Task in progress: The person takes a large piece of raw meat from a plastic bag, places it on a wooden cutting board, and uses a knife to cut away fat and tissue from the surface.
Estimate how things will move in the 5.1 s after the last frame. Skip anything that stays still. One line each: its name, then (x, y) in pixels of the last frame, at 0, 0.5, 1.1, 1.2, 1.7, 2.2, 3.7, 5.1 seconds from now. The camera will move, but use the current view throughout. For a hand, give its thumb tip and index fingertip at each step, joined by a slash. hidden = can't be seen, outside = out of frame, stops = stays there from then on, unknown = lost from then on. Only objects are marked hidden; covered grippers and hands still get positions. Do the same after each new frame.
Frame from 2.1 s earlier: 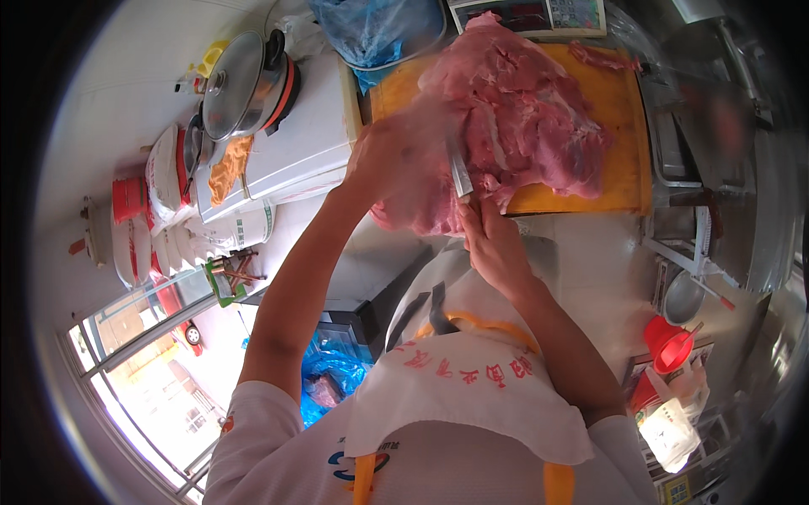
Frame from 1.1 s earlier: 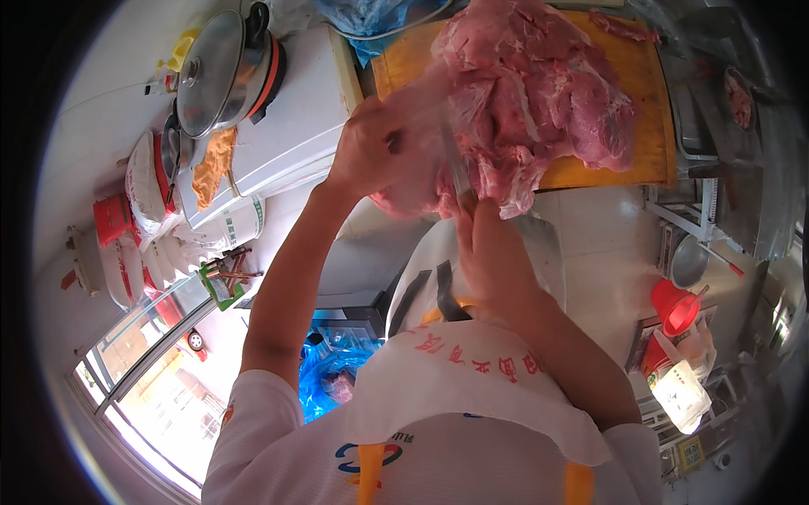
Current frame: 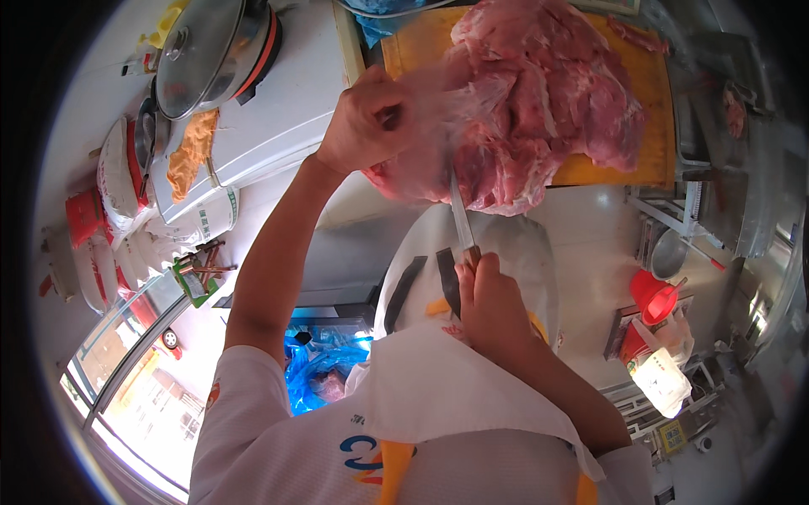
knife with wooden handle: (463, 227) (463, 213) (462, 223) (466, 225) (475, 176) (494, 174) (473, 156) (439, 179)
large piece of raw meat: (512, 104) (505, 109) (505, 115) (505, 114) (516, 111) (526, 112) stops
left hand: (402, 123)/(404, 116) (420, 119)/(417, 112) (407, 120)/(411, 111) (405, 119)/(409, 110) (412, 115)/(422, 103) (440, 120)/(446, 108) (438, 99)/(434, 102) (409, 99)/(415, 107)
right hand: (458, 268)/(476, 273) (456, 259)/(476, 269) (455, 264)/(472, 269) (461, 266)/(478, 271) (470, 220)/(480, 228) (486, 216)/(483, 224) (462, 189)/(471, 193) (445, 215)/(445, 222)

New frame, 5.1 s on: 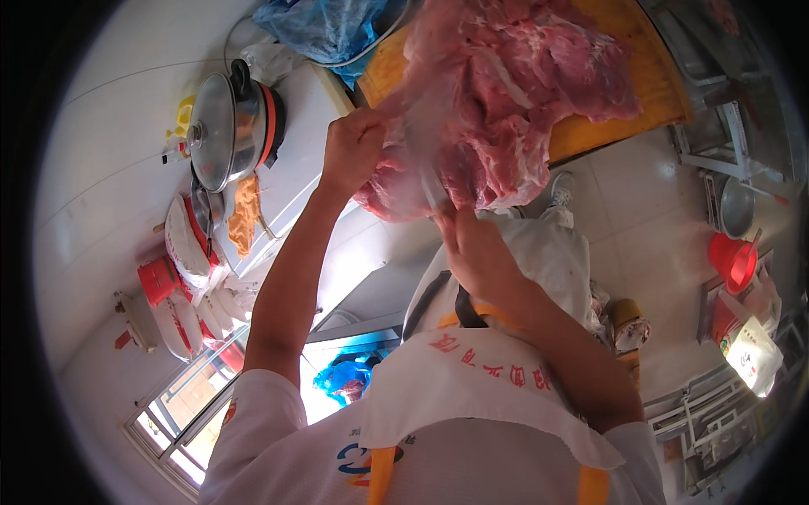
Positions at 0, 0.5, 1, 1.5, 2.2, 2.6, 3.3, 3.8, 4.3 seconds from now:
knife with wooden handle: (434, 189) (490, 174) (446, 153) (447, 167) (435, 180) (443, 200) (454, 179) (455, 172) (400, 187)
large piece of raw meat: (493, 98) (495, 91) (491, 91) (483, 97) (467, 101) (463, 99) (478, 90) (484, 91) (475, 101)
left hand: (379, 128)/(388, 133) (415, 137)/(421, 108) (414, 137)/(412, 113) (404, 139)/(407, 111) (375, 142)/(375, 125) (370, 139)/(374, 122) (392, 157)/(390, 126) (393, 140)/(401, 126) (369, 138)/(366, 129)
right hand: (447, 222)/(453, 229) (501, 217)/(508, 231) (457, 188)/(468, 187) (454, 202)/(472, 197) (436, 219)/(457, 214) (446, 244)/(469, 243) (467, 221)/(478, 234) (456, 213)/(459, 226) (400, 223)/(402, 231)

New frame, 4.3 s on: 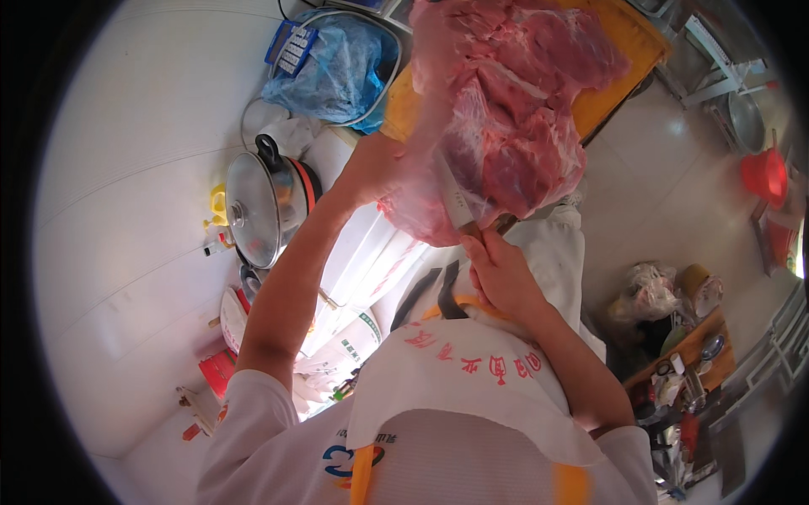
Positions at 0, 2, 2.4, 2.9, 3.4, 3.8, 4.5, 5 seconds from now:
knife with wooden handle: (458, 208) (485, 190) (473, 196) (453, 201) (451, 200) (450, 213) (449, 222) (479, 203)
left hand: (413, 173)/(406, 168) (421, 172)/(421, 165) (428, 175)/(423, 160) (422, 185)/(406, 177) (421, 188)/(406, 181) (411, 192)/(398, 189) (410, 202)/(398, 201) (421, 205)/(410, 190)
right hand: (468, 241)/(471, 253) (491, 226)/(490, 249) (482, 231)/(487, 248) (463, 224)/(473, 230) (465, 228)/(474, 235) (468, 240)/(478, 246) (474, 248)/(485, 251) (495, 230)/(497, 236)

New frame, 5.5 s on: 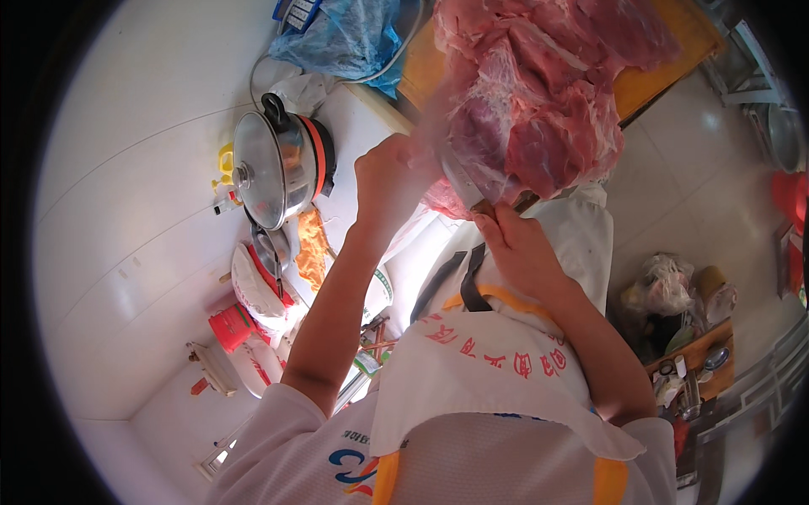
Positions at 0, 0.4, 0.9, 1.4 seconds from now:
knife with wooden handle: (466, 189) (459, 202) (447, 204) (485, 177)
left hand: (432, 164)/(420, 153) (429, 170)/(413, 161) (413, 181)/(407, 178) (391, 197)/(384, 189)
right hand: (482, 219)/(492, 222) (469, 226)/(476, 230) (464, 233)/(475, 236) (500, 216)/(500, 215)

